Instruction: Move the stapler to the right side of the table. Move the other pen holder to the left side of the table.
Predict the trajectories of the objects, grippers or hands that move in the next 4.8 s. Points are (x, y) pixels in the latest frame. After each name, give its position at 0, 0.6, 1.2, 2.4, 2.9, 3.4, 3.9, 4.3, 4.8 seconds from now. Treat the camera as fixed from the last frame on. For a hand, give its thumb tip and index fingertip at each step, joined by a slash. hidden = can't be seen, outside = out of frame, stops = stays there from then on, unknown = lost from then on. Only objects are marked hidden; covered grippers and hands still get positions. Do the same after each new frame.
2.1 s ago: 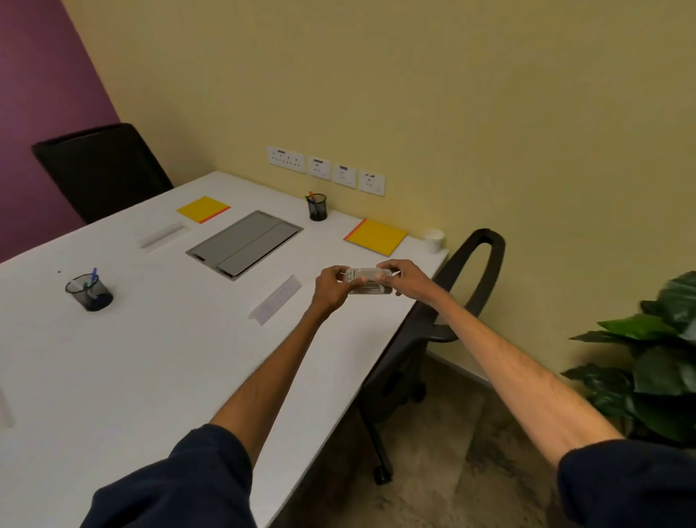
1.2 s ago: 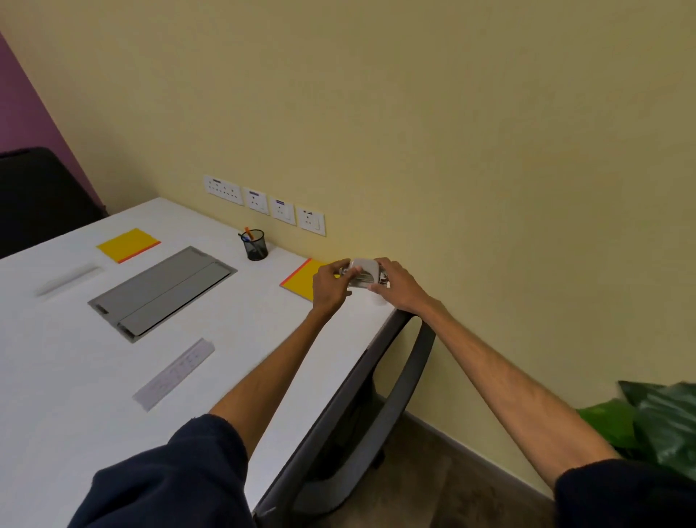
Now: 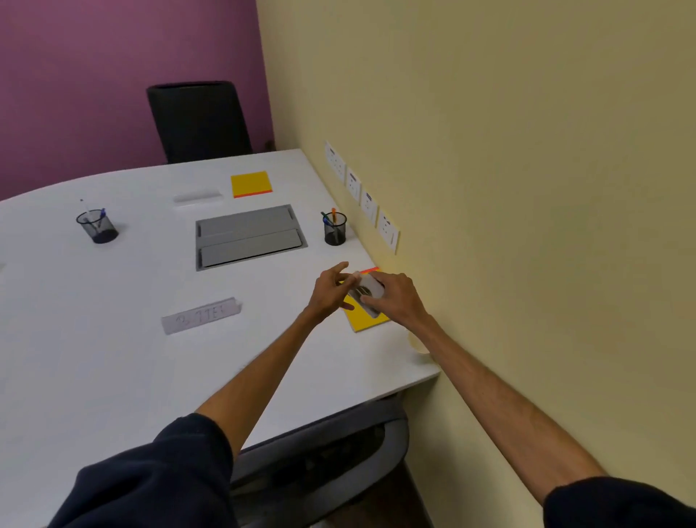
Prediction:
small grey stapler: (368, 294) (357, 271) (347, 253) (347, 251) (349, 255) (349, 255) (349, 255) hidden hidden
left hand: (358, 276)/(346, 263) (318, 275)/(313, 264) (310, 283)/(296, 276) (308, 283)/(289, 276) (295, 273)/(274, 268) (214, 292)/(189, 287) (51, 374)/(13, 361) outside outside
right hand: (362, 297)/(368, 284) (353, 273)/(362, 269) (341, 253)/(352, 249) (338, 253)/(353, 246) (300, 254)/(306, 252) (232, 265)/(235, 263) (104, 321)/(111, 312) outside outside

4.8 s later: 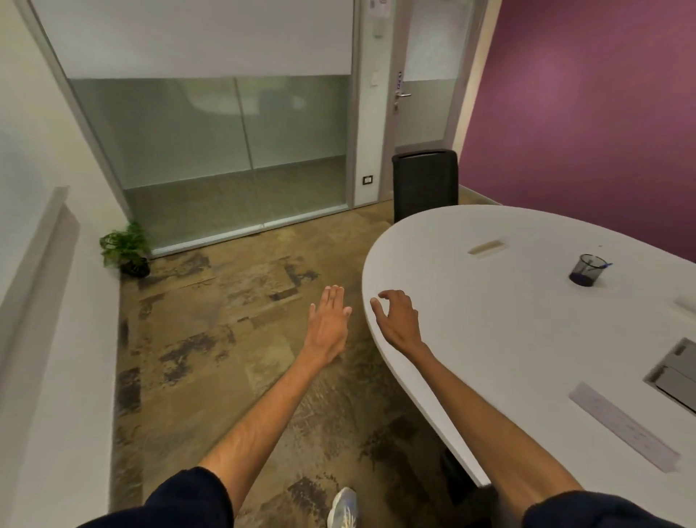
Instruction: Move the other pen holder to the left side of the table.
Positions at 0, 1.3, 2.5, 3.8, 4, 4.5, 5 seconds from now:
left hand: (345, 305)/(338, 286) (341, 192)/(336, 184) (353, 154)/(349, 149) (415, 132)/(416, 130) (431, 131)/(433, 130) (474, 130)/(477, 130) (520, 141)/(527, 141)
right hand: (375, 300)/(380, 297) (357, 193)/(374, 191) (363, 150)/(369, 153) (426, 132)/(434, 135) (442, 135)/(451, 137) (484, 134)/(493, 137) (528, 144)/(539, 149)

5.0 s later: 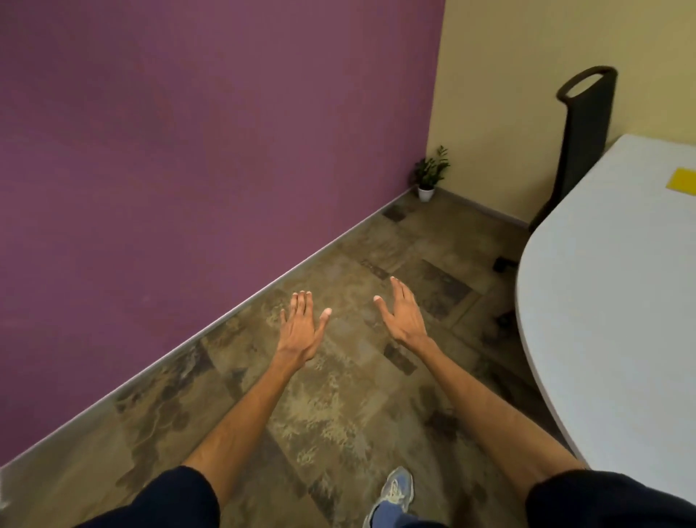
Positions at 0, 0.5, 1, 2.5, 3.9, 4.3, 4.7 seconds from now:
black mesh pen holder with blue and green pens: outside outside outside outside outside outside (676, 95)
left hand: (327, 310)/(306, 291) (413, 222)/(398, 209) (481, 179)/(474, 168) outside outside outside (667, 79)/(671, 71)
right hand: (379, 297)/(395, 278) (460, 220)/(476, 214) (533, 183)/(551, 186) outside outside outside (666, 77)/outside

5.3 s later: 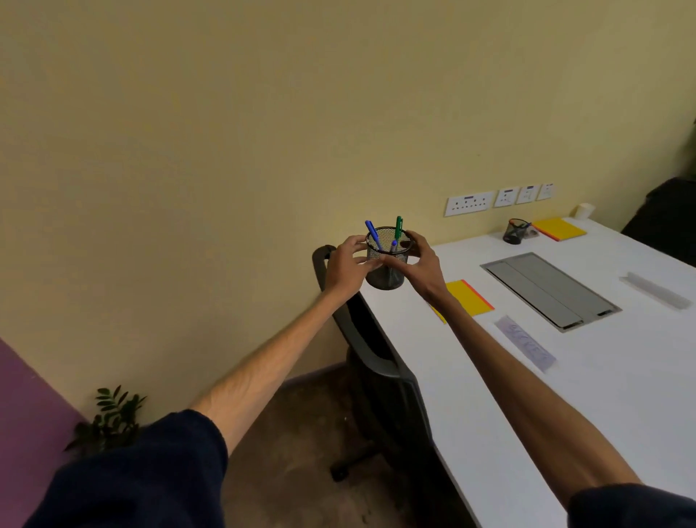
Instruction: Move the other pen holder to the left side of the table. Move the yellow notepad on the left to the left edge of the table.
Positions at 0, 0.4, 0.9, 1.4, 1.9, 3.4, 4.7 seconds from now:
black mesh pen holder with blue and green pens: (387, 258) (358, 225) (365, 215) (371, 211) (410, 215) (476, 237) (475, 239)
left hand: (384, 261)/(367, 240) (354, 226)/(342, 211) (360, 213)/(358, 203) (357, 209)/(368, 201) (396, 213)/(407, 209) (465, 230)/(471, 234) (461, 247)/(460, 250)
right hand: (381, 257)/(404, 234) (350, 222)/(371, 208) (359, 212)/(380, 204) (363, 208)/(387, 205) (401, 215)/(425, 212) (470, 238)/(490, 237) (476, 262)/(495, 268)

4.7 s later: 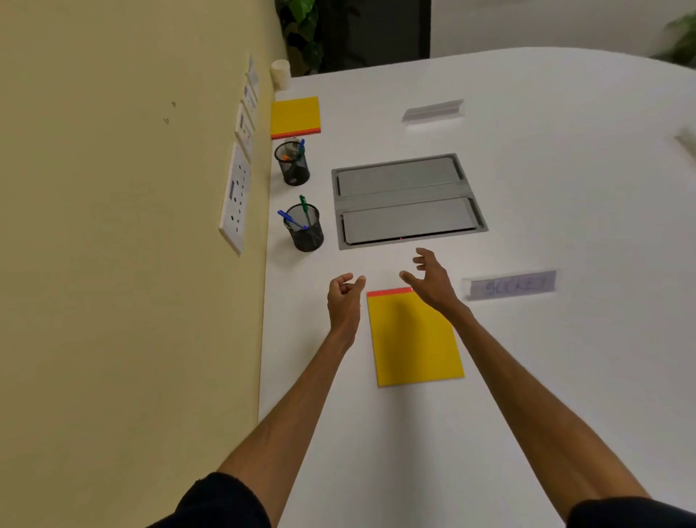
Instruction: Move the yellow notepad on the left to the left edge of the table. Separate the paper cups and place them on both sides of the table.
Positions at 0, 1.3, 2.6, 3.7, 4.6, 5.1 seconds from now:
yellow notepad with red binding: (413, 335) (416, 331) (301, 327) (301, 329) (309, 330) (309, 330)
left hand: (361, 278)/(353, 278) (378, 364)/(375, 352) (303, 358)/(294, 327) (306, 367)/(289, 336) (246, 242)/(217, 214) (324, 244)/(282, 186)
right hand: (401, 274)/(418, 253) (436, 354)/(457, 341) (313, 340)/(330, 324) (314, 345)/(318, 313) (286, 218)/(297, 184) (430, 174)/(463, 108)

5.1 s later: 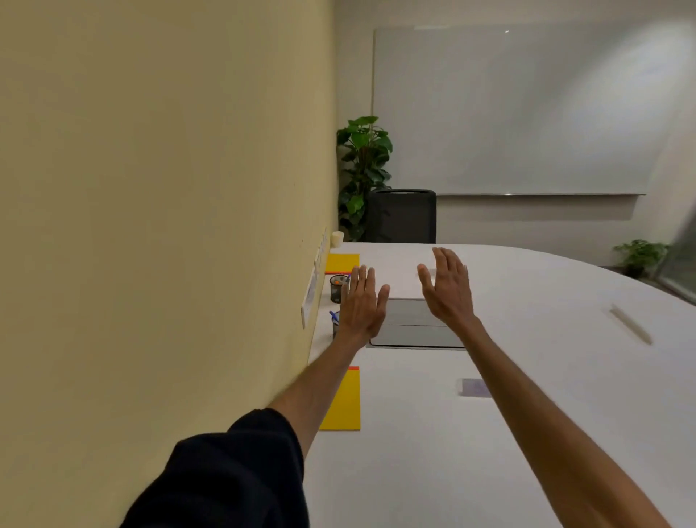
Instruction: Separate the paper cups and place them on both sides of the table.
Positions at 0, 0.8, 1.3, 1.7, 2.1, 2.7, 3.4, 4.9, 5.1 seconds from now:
left hand: (384, 286)/(369, 267) (633, 375)/(601, 334) outside outside outside outside outside outside outside
right hand: (424, 266)/(437, 250) outside outside outside outside outside outside outside outside

